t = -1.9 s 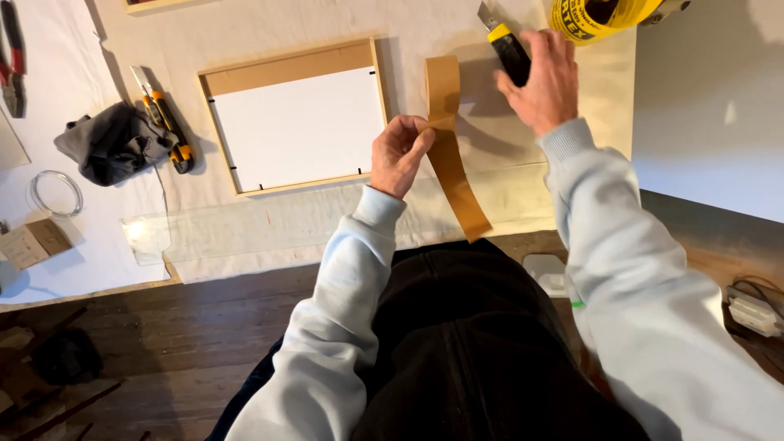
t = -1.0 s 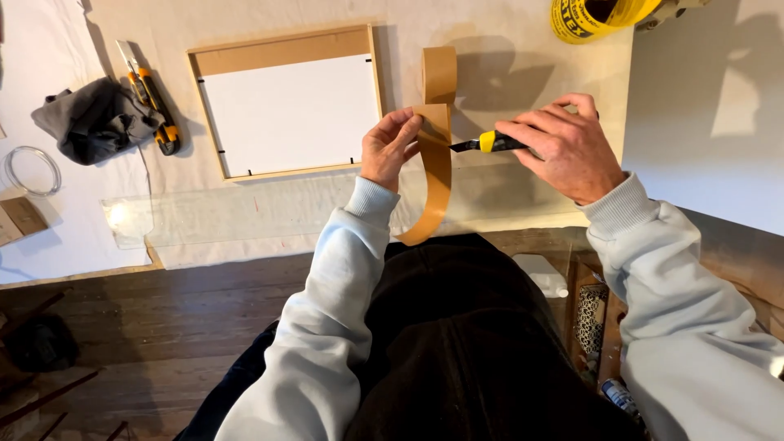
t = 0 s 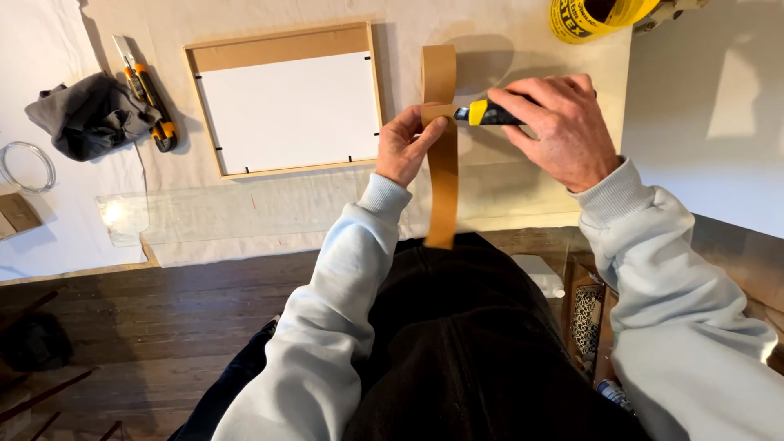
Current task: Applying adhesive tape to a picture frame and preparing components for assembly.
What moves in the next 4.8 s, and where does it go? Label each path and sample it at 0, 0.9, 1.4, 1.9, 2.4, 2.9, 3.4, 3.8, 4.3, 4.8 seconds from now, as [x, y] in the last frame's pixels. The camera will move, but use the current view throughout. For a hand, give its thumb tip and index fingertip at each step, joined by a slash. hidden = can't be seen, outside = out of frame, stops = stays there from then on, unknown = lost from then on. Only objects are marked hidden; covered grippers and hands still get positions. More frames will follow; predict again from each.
brown paper tape strip: [443, 181] [426, 183] [420, 185] [423, 180] [428, 176] [434, 168] [429, 148] [428, 159] [416, 139] [392, 187]
roll of brown paper tape: [439, 72] [439, 72] [439, 72] [439, 72] [439, 72] [439, 72] [439, 72] [439, 72] [430, 66] [442, 34]
black and yellow utility knife: [492, 113] [506, 106] [503, 112] [493, 119] [493, 118] [494, 116] [525, 88] [540, 100] stops
left hand: [439, 122]/[440, 110] [448, 131]/[439, 110] [446, 141]/[444, 110] [448, 149]/[445, 112] [449, 153]/[445, 115] [449, 155]/[446, 116] [430, 97]/[431, 81] [396, 82]/[369, 32] [367, 130]/[363, 117] [351, 138]/[361, 113]
right hand: [507, 126]/[495, 94] [518, 123]/[509, 92] [514, 125]/[500, 96] [509, 132]/[493, 104] [509, 131]/[493, 103] [513, 125]/[498, 96] [522, 110]/[532, 74] [475, 80]/[451, 35] [445, 61]/[435, 30] [437, 55]/[446, 32]

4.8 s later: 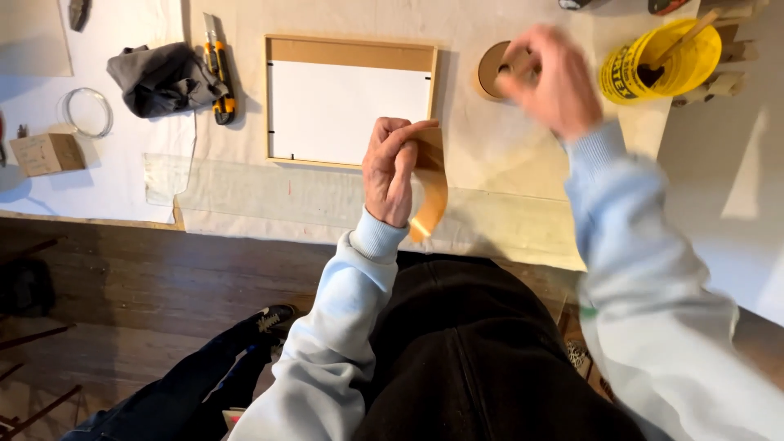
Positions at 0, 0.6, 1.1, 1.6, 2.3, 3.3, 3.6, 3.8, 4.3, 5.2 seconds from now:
brown paper tape strip: [434, 196] [464, 238] [467, 237] [385, 223] [355, 201] stops
foam brush with wooden handle: [676, 47] [676, 47] [676, 47] hidden hidden [688, 62] [687, 56] [697, 56] [729, 46] outside
left hand: [413, 142]/[428, 122] [445, 168]/[462, 144] [401, 186]/[410, 171] [290, 199]/[291, 186] [275, 211]/[271, 211] [565, 167]/[558, 74] [645, 118]/[653, 22] [633, 121]/[666, 41] [641, 119]/[673, 36] [654, 111]/[641, 19]
right hand: [499, 87]/[511, 68] [465, 174]/[460, 160] [458, 209]/[467, 197] [449, 274]/[459, 258] [459, 205]/[407, 202] [700, 66]/[710, 56] [667, 47]/[683, 46] [665, 66]/[677, 72] [696, 46]/[726, 57] outside

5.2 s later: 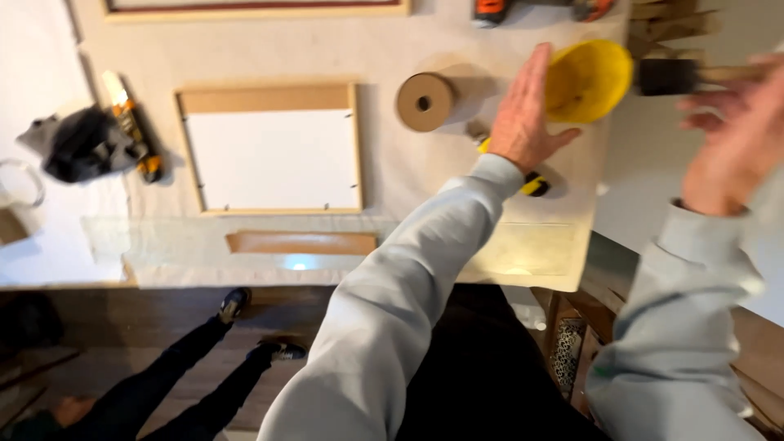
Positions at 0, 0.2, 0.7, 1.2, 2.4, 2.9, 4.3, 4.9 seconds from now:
brown paper tape strip: [303, 244] [303, 244] [308, 237] [311, 238] [296, 246] [286, 251] [275, 255] [275, 252]
foam brush with wooden handle: [710, 76] [680, 106] [364, 237] [304, 242] [387, 245] [350, 233] [329, 243] [266, 231]
yellow plastic tub: [586, 82] [594, 63] stops
left hand: [582, 129]/[550, 42] [524, 171]/[509, 114] [273, 261]/[262, 241] [277, 257]/[265, 232] [268, 255]/[260, 235] [263, 256]/[257, 235] [330, 273]/[323, 249] [370, 267]/[343, 232]
right hand: [769, 90]/[743, 84] [736, 147]/[714, 139] [363, 247]/[365, 240] [292, 251]/[296, 243] [371, 255]/[375, 250] [340, 244]/[344, 239] [308, 257]/[313, 250] [242, 248]/[258, 236]

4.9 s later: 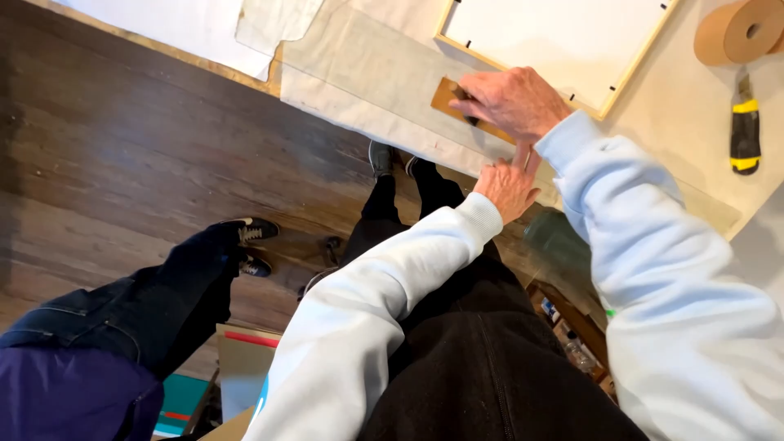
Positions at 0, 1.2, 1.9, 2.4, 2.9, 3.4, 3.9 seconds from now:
brown paper tape strip: [492, 127] [493, 132] [536, 136] [571, 146] [610, 150] [699, 141] outside
foam brush with wooden handle: [470, 100] [448, 98] outside outside outside outside outside
left hand: [532, 191]/[531, 142] [531, 192]/[531, 145] [503, 161]/[524, 130] [515, 146]/[531, 118] [535, 141]/[548, 104] [556, 115]/[576, 59] [577, 73]/outside
right hand: [453, 106]/[478, 100] [431, 104]/[449, 96] outside outside outside outside [727, 117]/outside

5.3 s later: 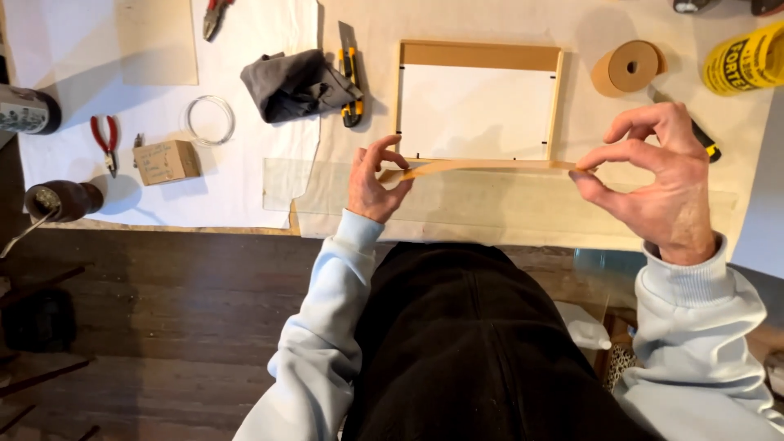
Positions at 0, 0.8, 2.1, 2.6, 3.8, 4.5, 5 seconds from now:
brown paper tape strip: [478, 164] [511, 155] [467, 159] stops
left hand: [410, 179]/[399, 135] [419, 162]/[412, 132] [398, 153]/[388, 133] stops
right hand: [580, 174]/[588, 165] [600, 167]/[609, 158] [536, 163]/[540, 162] [537, 164]/[540, 163] [535, 172]/[539, 164] [534, 173]/[542, 154] [534, 172]/[554, 153]

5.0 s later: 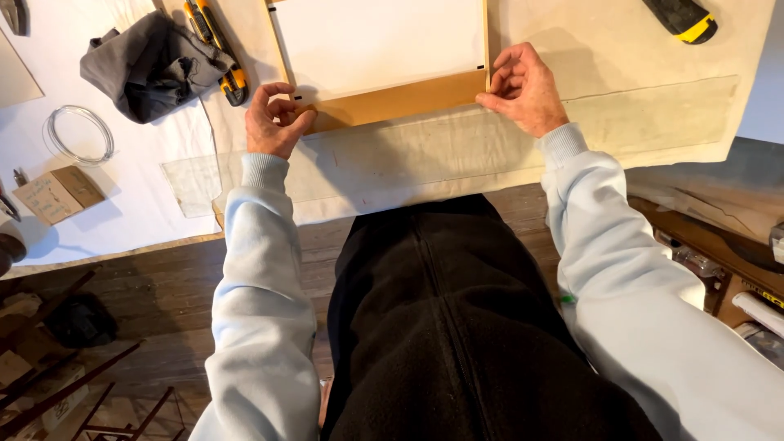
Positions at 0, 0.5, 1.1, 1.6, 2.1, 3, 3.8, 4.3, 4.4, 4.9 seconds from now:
left hand: [311, 114]/[291, 93] [311, 113]/[292, 93] [314, 109]/[295, 90] [316, 113]/[297, 88] [317, 114]/[297, 85] [330, 121]/[292, 86] [330, 121]/[289, 84] [325, 126]/[291, 96] [331, 140]/[312, 112] [391, 161]/[361, 118]
right hand: [479, 98]/[499, 67] [489, 92]/[507, 67] [483, 95]/[507, 69] [489, 93]/[513, 69] [493, 91]/[516, 68] [489, 92]/[513, 72] [493, 88]/[517, 70] [491, 93]/[510, 81] [488, 100]/[502, 93] [394, 159]/[378, 137]

